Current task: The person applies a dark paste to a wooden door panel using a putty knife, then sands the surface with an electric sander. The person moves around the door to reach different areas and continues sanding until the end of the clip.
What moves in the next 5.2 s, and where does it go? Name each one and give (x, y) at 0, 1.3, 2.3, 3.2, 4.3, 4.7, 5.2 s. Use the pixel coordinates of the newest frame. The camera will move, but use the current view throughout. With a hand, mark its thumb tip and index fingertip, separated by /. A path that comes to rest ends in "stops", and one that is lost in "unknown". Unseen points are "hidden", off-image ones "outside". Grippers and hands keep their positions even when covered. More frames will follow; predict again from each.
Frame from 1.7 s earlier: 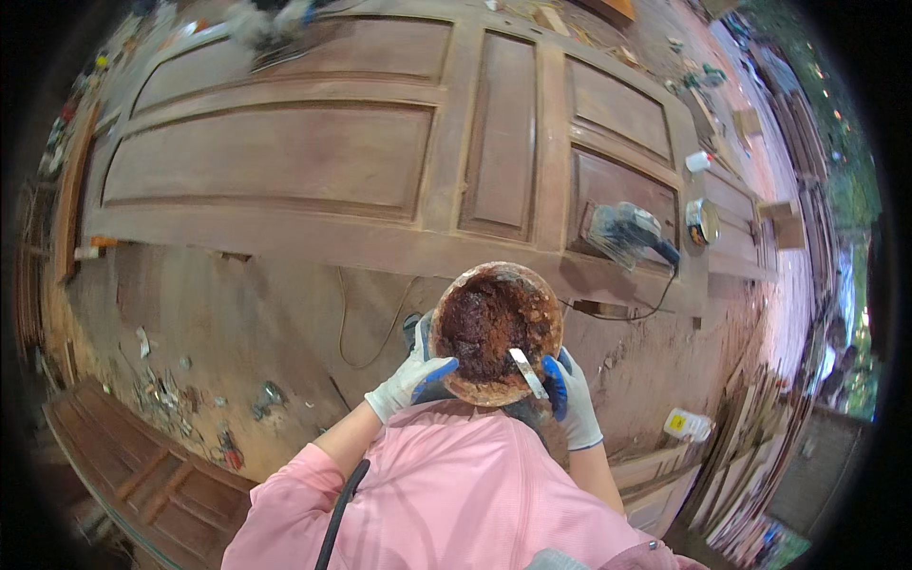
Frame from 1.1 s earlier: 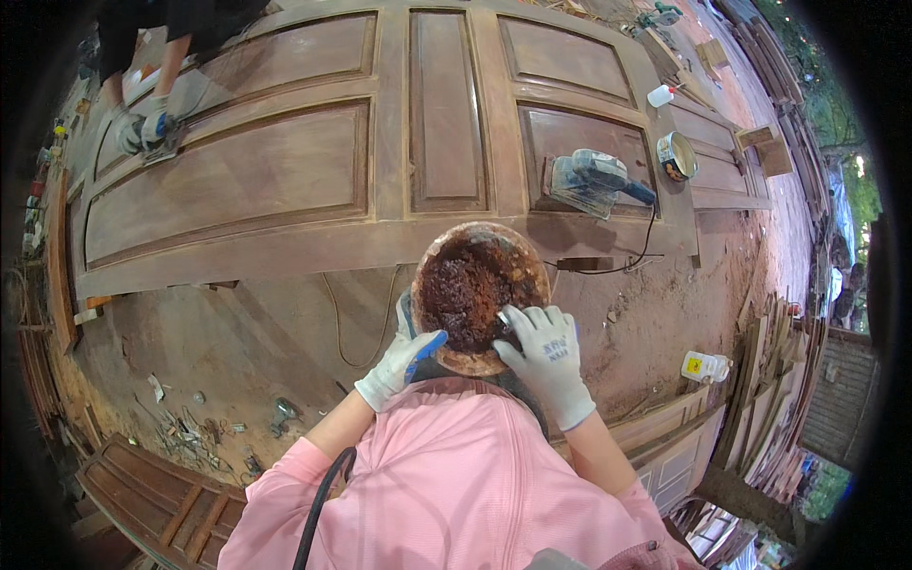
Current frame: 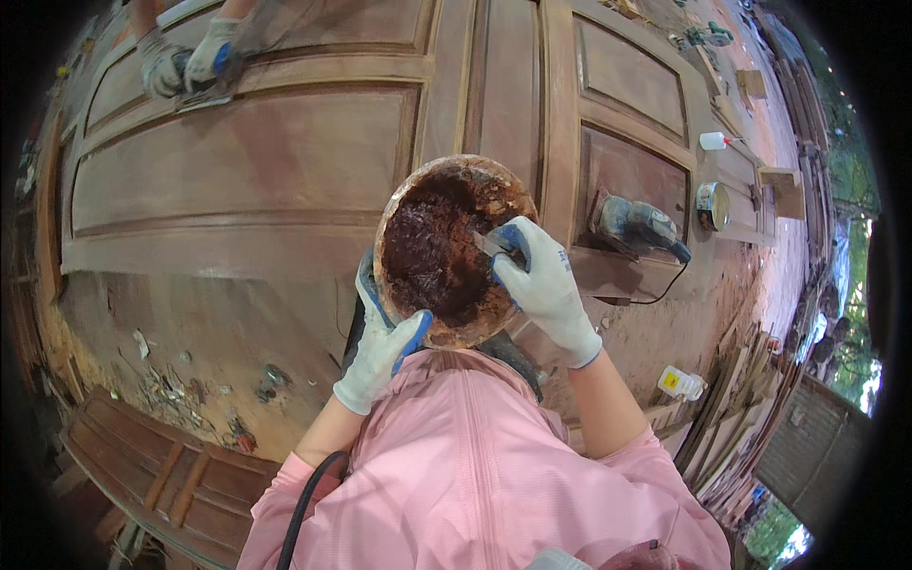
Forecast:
round bowl of dark paste: (456, 251) (394, 194) (389, 193) (357, 200) (313, 220) stops
metal putty knife: (489, 245) (414, 177) (415, 180) (466, 112) (447, 84) (447, 74) (448, 85)
left hand: (425, 312)/(378, 250) (343, 256)/(314, 195) (343, 263)/(310, 193) (309, 263)/(316, 246) (268, 256)/(281, 244) stops
right hand: (498, 257)/(500, 239) (409, 183)/(419, 185) (415, 187)/(425, 187) (471, 123)/(468, 118) (461, 93)/(451, 84) (462, 86)/(451, 76) (462, 97)/(449, 87)

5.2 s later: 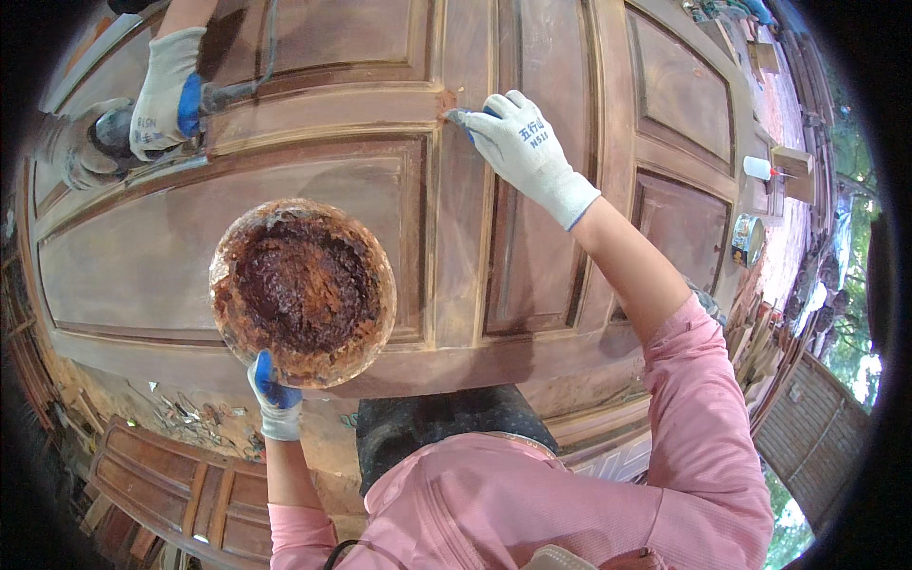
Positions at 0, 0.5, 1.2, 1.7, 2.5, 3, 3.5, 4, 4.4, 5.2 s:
metal putty knife: (456, 115) (455, 103) (457, 104) (455, 101) (479, 155) (451, 182) (443, 190) (441, 181) (443, 178) (463, 207)
left hand: (260, 354)/(274, 330) (260, 354)/(271, 329) (271, 356)/(276, 332) (269, 348)/(287, 333) (267, 349)/(277, 327) (278, 357)/(263, 341) (263, 354)/(271, 335) stops
right hand: (477, 133)/(458, 117) (472, 123)/(457, 107) (468, 120)/(464, 107) (463, 117)/(461, 105) (488, 171)/(486, 153) (464, 202)/(458, 179) (449, 214)/(445, 193) (448, 204)/(443, 185) (452, 199)/(450, 179) (474, 221)/(468, 203)

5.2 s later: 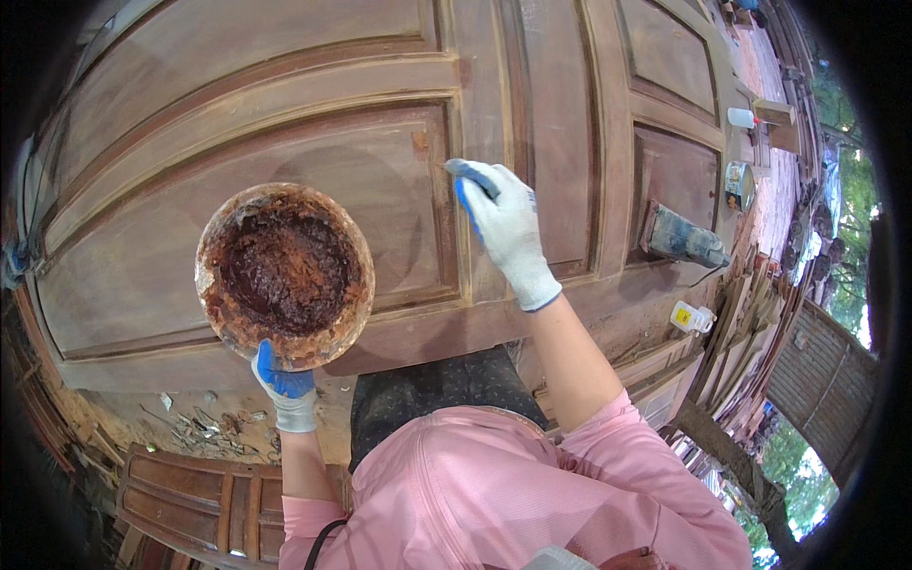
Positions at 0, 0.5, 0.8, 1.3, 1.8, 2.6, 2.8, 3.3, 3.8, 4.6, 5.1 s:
round bowl of dark paste: (285, 276) (283, 276) (268, 320) (292, 393) (310, 388) (314, 391) (355, 423) (451, 438) (506, 450) (480, 412) (465, 414)
metal putty knife: (452, 167) (496, 156) (510, 249) (441, 344) (333, 410) (374, 440) (406, 452) (427, 449) (475, 456) (482, 376) (467, 390)
left hand: (265, 344)/(270, 319) (256, 341)/(268, 316) (249, 390)/(250, 368) (267, 452)/(272, 439) (286, 441)/(293, 446) (272, 429)/(285, 412) (298, 434)/(302, 395) (408, 356)/(406, 295) (460, 312)/(454, 267) (442, 437)/(435, 369) (420, 434)/(414, 365)
right hand: (465, 180)/(457, 163) (505, 172)/(500, 154) (516, 262)/(510, 247) (452, 361)/(439, 344) (359, 430)/(339, 414) (391, 439)/(401, 402) (438, 448)/(440, 410) (437, 475)/(440, 466) (494, 479)/(494, 475) (491, 448)/(513, 425) (507, 432)/(528, 413)

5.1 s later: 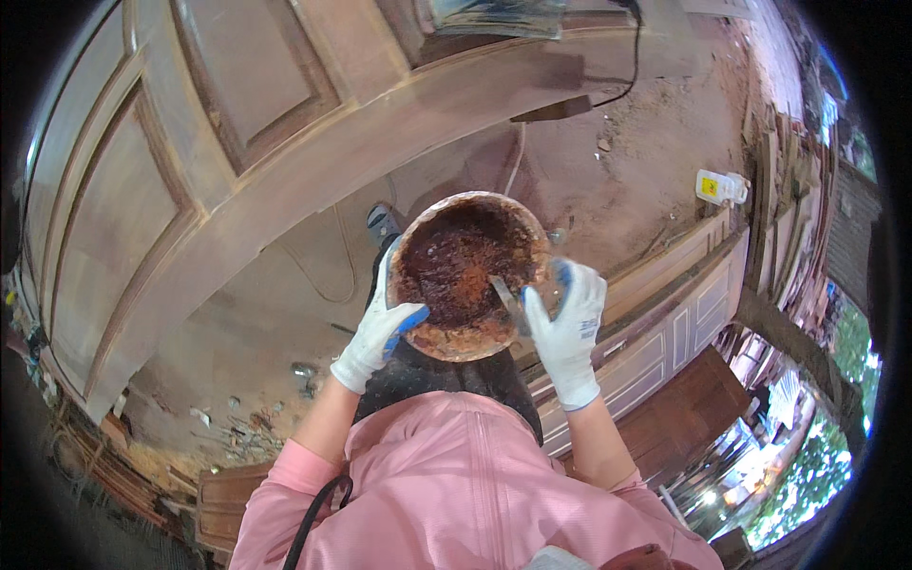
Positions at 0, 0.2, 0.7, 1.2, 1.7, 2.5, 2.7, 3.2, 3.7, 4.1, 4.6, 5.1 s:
round bowl of dark paste: (472, 276) (489, 284) (582, 304) (597, 331) (613, 324) stops
blue electric sander: (496, 16) (496, 16) (496, 16) (496, 16) (496, 16) (496, 16) (496, 16) (558, 88) (537, 91) (583, 62) (551, 77) (567, 76)
left hand: (426, 312)/(404, 244) (446, 299)/(429, 238) (484, 109)/(463, 51) (483, 38)/outside (500, 36)/(466, 6) (580, 169)/(582, 126) (555, 177)/(561, 129) (515, 184)/(504, 123) (629, 84)/(626, 30) (667, 46)/(659, 18) (650, 44)/(645, 14) (667, 47)/(663, 20)
right hand: (530, 290)/(546, 260) (543, 298)/(536, 285) (562, 334)/(559, 330) (569, 336)/(566, 335) (543, 334)/(538, 330) (671, 178)/(672, 162) (662, 80)/(672, 37) (626, 105)/(620, 60) (618, 74)/(609, 49) (655, 42)/(645, 27) (637, 36)/(629, 27) (654, 39)/(651, 33)

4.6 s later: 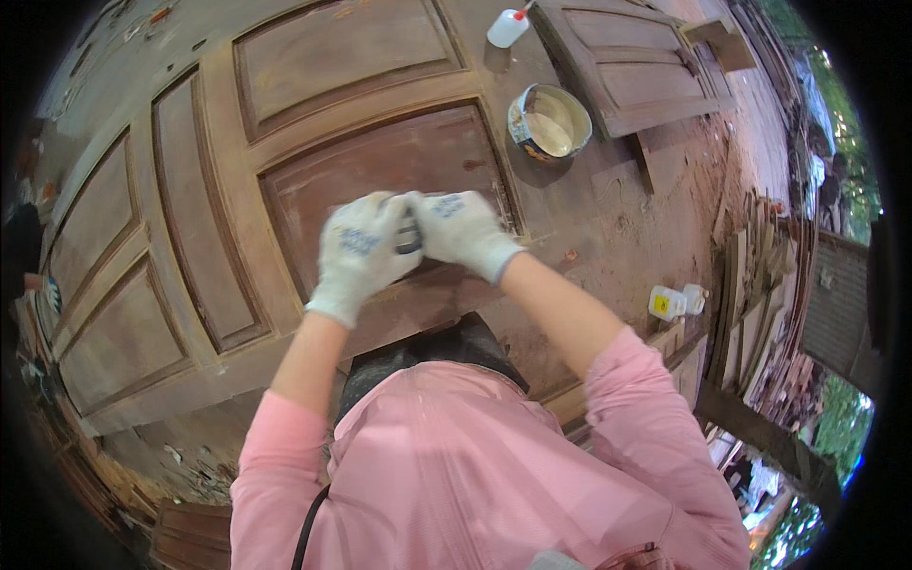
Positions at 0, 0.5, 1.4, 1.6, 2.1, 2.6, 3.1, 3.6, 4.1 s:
blue electric sander: (409, 231) (448, 222) (472, 209) (429, 213) (423, 213) (485, 228) (430, 156) hidden hidden
white squeeze bottle with red cap: (507, 27) (507, 27) (509, 27) (499, 25) (563, 132) (611, 168) (550, 424) (522, 434) (533, 430)
printed tub of beige powder: (549, 123) (549, 123) (549, 123) (549, 123) (541, 122) (586, 165) (541, 408) (523, 421) (537, 419)
left hand: (412, 244)/(405, 204) (447, 237)/(444, 197) (447, 243)/(430, 205) (409, 245)/(386, 212) (396, 246)/(378, 209) (448, 240)/(441, 198) (421, 149)/(408, 114) (400, 143)/(383, 112) (406, 170)/(387, 142)
right hand: (417, 224)/(416, 209) (450, 217)/(452, 206) (498, 32)/(526, 15) (484, 31)/(505, 12) (543, 148)/(573, 100) (600, 189)/(600, 181) (534, 420)/(536, 423) (514, 424)/(513, 424) (523, 421)/(521, 418)

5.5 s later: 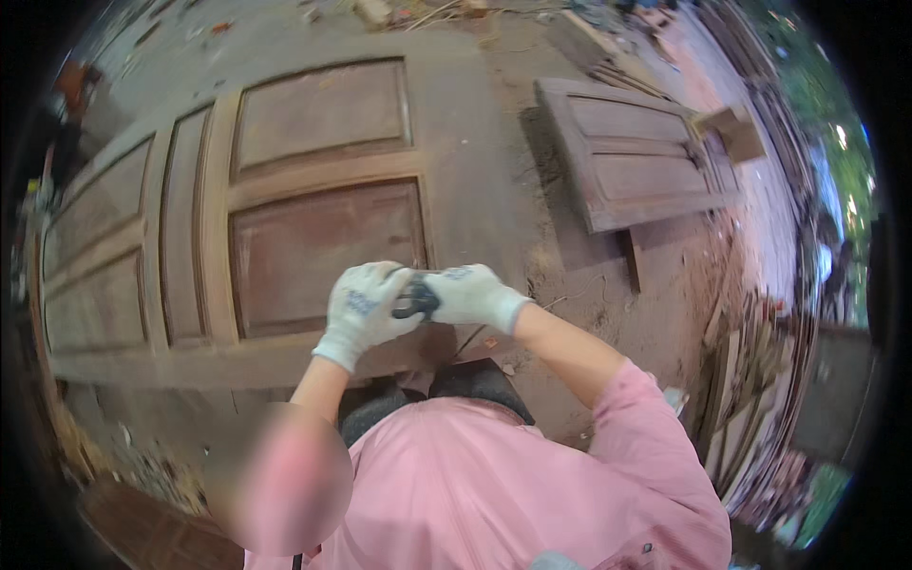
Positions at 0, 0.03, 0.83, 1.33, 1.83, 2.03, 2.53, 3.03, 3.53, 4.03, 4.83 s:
blue electric sander: (418, 298) (433, 297) (422, 287) (429, 285) (429, 281) (430, 277) (430, 276) (379, 275) (290, 298) (277, 312) (258, 312)
left hand: (410, 310)/(403, 274) (431, 311)/(424, 276) (481, 271)/(469, 271) (489, 266)/(477, 268) (488, 260)/(475, 265) (487, 256)/(475, 261) (490, 257)/(477, 261) (426, 246)/(416, 252) (314, 264)/(309, 273) (297, 274)/(291, 283) (271, 282)/(266, 289)
right hand: (429, 304)/(427, 290) (447, 307)/(444, 291) (495, 307)/(494, 288) (502, 298)/(507, 282) (501, 292)/(508, 276) (502, 288)/(508, 273) (502, 294)/(507, 277) (457, 284)/(462, 267) (354, 298)/(358, 275) (326, 310)/(334, 282) (308, 312)/(318, 290)

